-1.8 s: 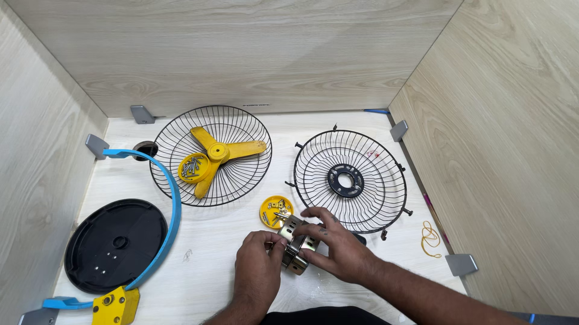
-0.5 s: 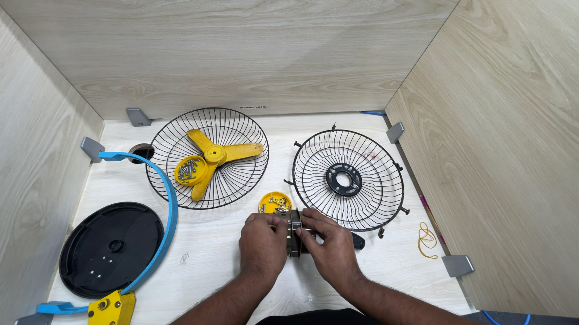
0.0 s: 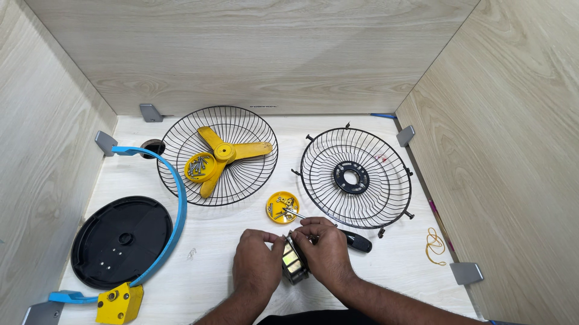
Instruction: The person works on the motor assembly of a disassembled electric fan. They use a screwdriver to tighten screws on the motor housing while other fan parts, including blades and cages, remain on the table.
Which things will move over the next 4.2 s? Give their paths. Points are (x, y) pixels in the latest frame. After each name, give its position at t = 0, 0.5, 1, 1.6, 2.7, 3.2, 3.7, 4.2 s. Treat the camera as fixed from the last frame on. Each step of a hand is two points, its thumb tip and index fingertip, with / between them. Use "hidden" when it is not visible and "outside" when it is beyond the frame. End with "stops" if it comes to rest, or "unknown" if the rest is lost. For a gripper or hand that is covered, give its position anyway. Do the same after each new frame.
left hand: (281, 241)/(274, 249) (271, 239)/(265, 245) (283, 242)/(277, 246) (282, 243)/(275, 242) (283, 245)/(281, 238) stops

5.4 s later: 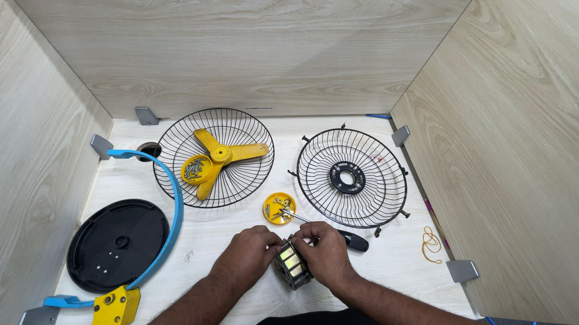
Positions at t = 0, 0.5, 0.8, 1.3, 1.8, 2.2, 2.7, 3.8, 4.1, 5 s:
metal fan motor: (293, 264) (292, 264) (293, 264) (293, 264) (295, 267) (295, 268) (294, 270) (296, 276) (293, 269) (298, 269)
left hand: (280, 250)/(277, 249) (280, 249)/(279, 246) (280, 250)/(274, 249) (282, 247)/(278, 249) (281, 250)/(273, 255) (285, 252)/(277, 256) (279, 256)/(276, 257) (285, 261)/(277, 266) (283, 255)/(276, 261) (275, 267)/(276, 255)
right hand: (295, 240)/(299, 243) (294, 241)/(297, 245) (295, 240)/(298, 244) (295, 240)/(299, 244) (295, 244)/(300, 244) (296, 246)/(300, 247) (295, 247)/(301, 247) (296, 253)/(304, 253) (296, 245)/(301, 247) (298, 244)/(305, 245)

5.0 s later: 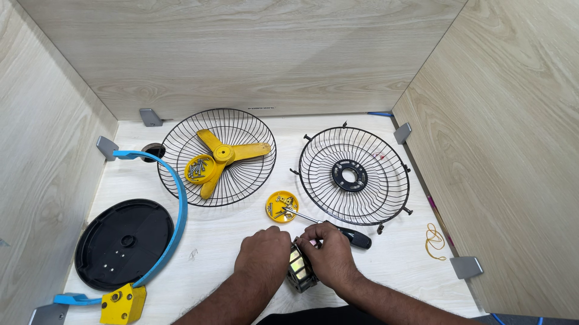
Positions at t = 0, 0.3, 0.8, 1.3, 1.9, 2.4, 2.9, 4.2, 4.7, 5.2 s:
left hand: (277, 265)/(278, 253) (290, 251)/(280, 255) (287, 253)/(282, 256) (288, 253)/(281, 257) (288, 250)/(284, 254) (286, 241)/(284, 246) (297, 263)/(282, 256) (314, 273)/(280, 237) (307, 272)/(280, 237) (297, 278)/(278, 245)
right hand: (300, 242)/(306, 243) (300, 242)/(305, 244) (300, 244)/(304, 246) (301, 242)/(305, 245) (302, 250)/(307, 253) (312, 245)/(307, 249) (309, 251)/(308, 257) (307, 242)/(300, 251) (299, 244)/(300, 245) (296, 243)/(290, 240)

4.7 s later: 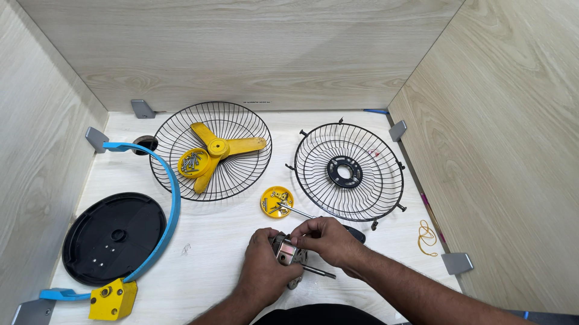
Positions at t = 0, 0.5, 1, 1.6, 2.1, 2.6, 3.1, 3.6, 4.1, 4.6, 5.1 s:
metal fan motor: (288, 258) (285, 263) (285, 269) (283, 268) (281, 270) (279, 256) (272, 253) stops
left hand: (299, 269)/(273, 233) (289, 274)/(271, 242) (293, 279)/(270, 245) (289, 283)/(266, 247) (288, 287)/(268, 254) (282, 256)/(272, 226) (255, 239)/(253, 233) (253, 240)/(254, 232) (251, 239)/(249, 227) (254, 242)/(248, 236) (252, 244)/(251, 240)
right hand: (292, 241)/(293, 242) (289, 240)/(283, 237) (288, 243)/(282, 246) (285, 244)/(281, 244) (282, 244)/(280, 246) (279, 241)/(282, 233) (270, 249)/(268, 232) stops

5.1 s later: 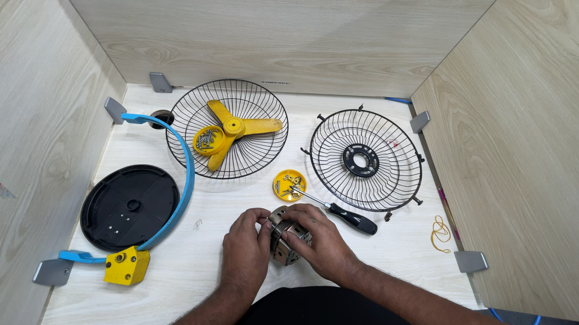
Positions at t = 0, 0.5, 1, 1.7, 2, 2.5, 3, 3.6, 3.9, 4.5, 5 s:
metal fan motor: (287, 236) (286, 240) (285, 239) (286, 236) (288, 236) (289, 234) (294, 214) (293, 205) stops
small yellow dish of screws: (289, 185) (289, 185) (289, 185) (289, 185) (289, 185) (289, 185) (293, 183) (300, 176) stops
left hand: (267, 226)/(266, 222) (265, 232)/(266, 230) (267, 231)/(261, 216) (269, 221)/(256, 204) (267, 223)/(255, 203) (270, 221)/(257, 202) (275, 203)/(262, 188) (277, 192)/(265, 180) (275, 196)/(264, 179) stops
right hand: (284, 235)/(284, 218) (281, 242)/(281, 222) (281, 239)/(281, 221) (283, 236)/(282, 219) (284, 236)/(283, 219) (286, 231)/(285, 215) (290, 214)/(289, 198) (291, 203)/(290, 188) stops

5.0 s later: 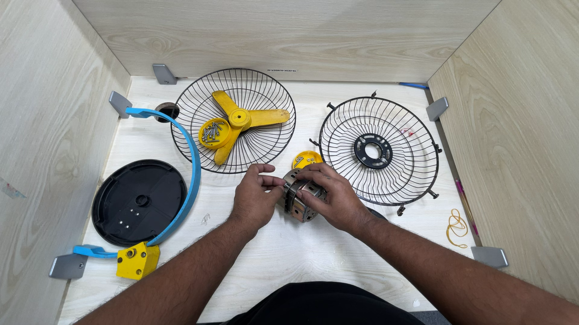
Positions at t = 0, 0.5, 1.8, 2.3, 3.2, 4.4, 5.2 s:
metal fan motor: (302, 195) (303, 195) (302, 193) (259, 196) (260, 194) stops
black-handled screwdriver: (356, 204) (356, 204) hidden (340, 204) (322, 209) (315, 208) (313, 202)
left hand: (281, 187)/(273, 170) (281, 189)/(273, 173) (312, 208)/(280, 177) (268, 204)/(238, 188) (271, 200)/(241, 181) stops
right hand: (298, 194)/(297, 179) (298, 194)/(297, 179) (311, 175)/(309, 172) (333, 210)/(336, 197) (337, 221)/(330, 200) (333, 221)/(340, 209) (334, 217)/(345, 200)

